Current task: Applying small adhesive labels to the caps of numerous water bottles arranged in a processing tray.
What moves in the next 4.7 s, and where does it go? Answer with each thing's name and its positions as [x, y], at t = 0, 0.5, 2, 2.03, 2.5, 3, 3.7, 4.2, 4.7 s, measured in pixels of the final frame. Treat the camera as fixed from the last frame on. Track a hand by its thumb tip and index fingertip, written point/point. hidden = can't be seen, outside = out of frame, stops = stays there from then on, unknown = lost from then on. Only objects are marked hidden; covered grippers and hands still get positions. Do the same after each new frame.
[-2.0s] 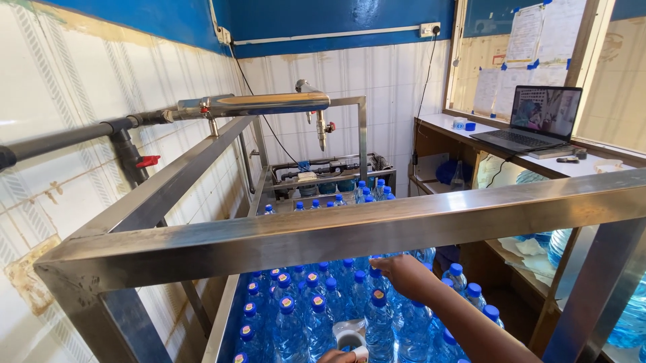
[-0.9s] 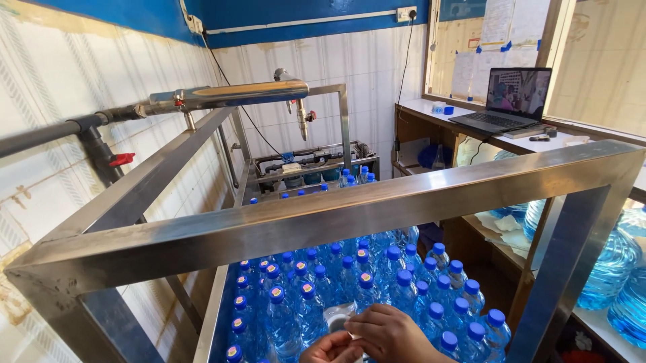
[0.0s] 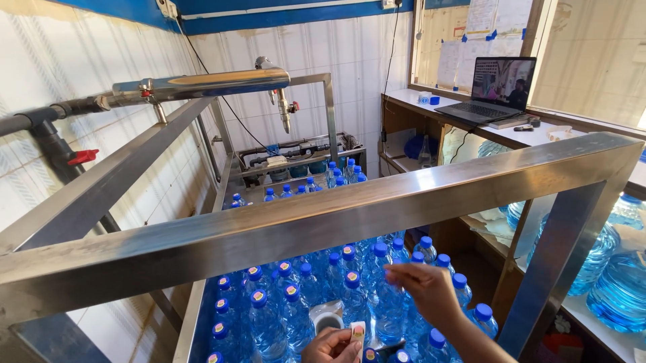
white strip of adhesive labels: [357, 335] [364, 329] [372, 319] [373, 320] [372, 321] [371, 322] [360, 344] outside outside
left hand: [361, 342]/[360, 335] [368, 335]/[366, 328] [378, 335]/[375, 328] [378, 334]/[376, 327] [377, 331]/[374, 324] [376, 332]/[372, 326] [360, 339]/[361, 339] outside outside
right hand: [391, 277]/[386, 268] [391, 288]/[384, 269] [399, 260]/[393, 264] [400, 255]/[395, 258] [410, 260]/[379, 250] [410, 264]/[377, 252] [401, 257]/[408, 239] outside outside

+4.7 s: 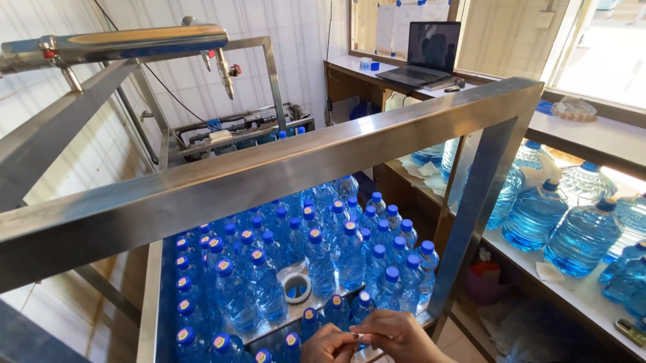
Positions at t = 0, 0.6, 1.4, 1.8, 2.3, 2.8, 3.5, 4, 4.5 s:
white strip of adhesive labels: [357, 340] [372, 323] [379, 316] [385, 323] [383, 318] [379, 319] [375, 317] [385, 343] [515, 320]
small round sticker: [358, 335] [392, 276] [393, 275] [393, 275] [393, 275] [393, 275] [393, 275] [393, 275] hidden
left hand: [361, 342]/[364, 335] [377, 328]/[373, 323] [391, 325]/[387, 312] [393, 320]/[388, 326] [378, 331]/[385, 318] [374, 332]/[381, 320] [382, 325]/[379, 320] [394, 336]/[393, 333] [504, 329]/[507, 318]
right hand: [360, 339]/[349, 328] [393, 287]/[389, 269] [380, 324]/[374, 303] [389, 318]/[380, 312] [428, 262]/[425, 254] [412, 267]/[412, 251] [413, 268]/[411, 255] [390, 351]/[382, 336] [545, 339]/[533, 311]

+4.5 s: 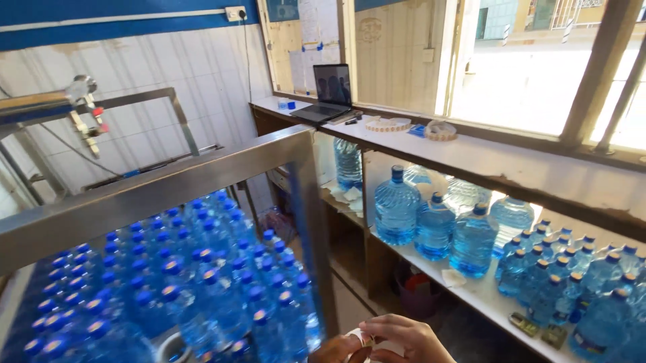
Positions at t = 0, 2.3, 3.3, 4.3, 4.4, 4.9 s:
white strip of adhesive labels: [361, 339] [299, 278] [298, 327] [296, 292] [289, 340] [290, 345]
small round sticker: hidden hidden hidden [293, 272] [279, 286] [255, 329]
left hand: [366, 348]/[367, 336] [297, 283]/[289, 290] [299, 313]/[284, 330] [297, 311]/[290, 318] [296, 326]/[284, 347] [295, 330]/[287, 353]
right hand: [368, 355]/[359, 328] [311, 263]/[295, 262] [285, 293]/[277, 296] [291, 263]/[296, 270] [277, 278]/[281, 284] [264, 304]/[261, 325]

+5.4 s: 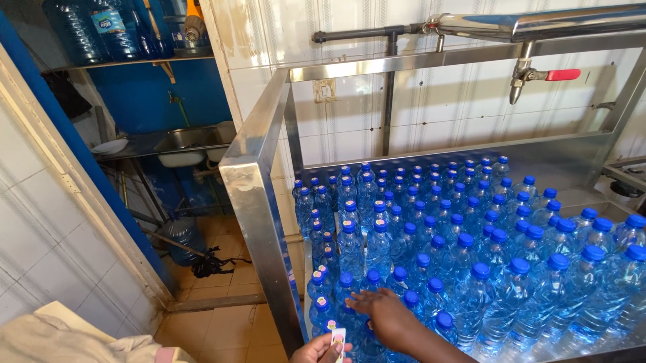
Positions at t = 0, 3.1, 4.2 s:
white strip of adhesive labels: [338, 341] [352, 326] [362, 333]
small round sticker: [349, 299] [348, 276] [348, 276]
left hand: [341, 341]/[343, 336] [355, 329]/[356, 319] [364, 334]/[369, 324]
right hand: [378, 322]/[347, 300] [388, 300]/[381, 289] [361, 322]/[354, 318]

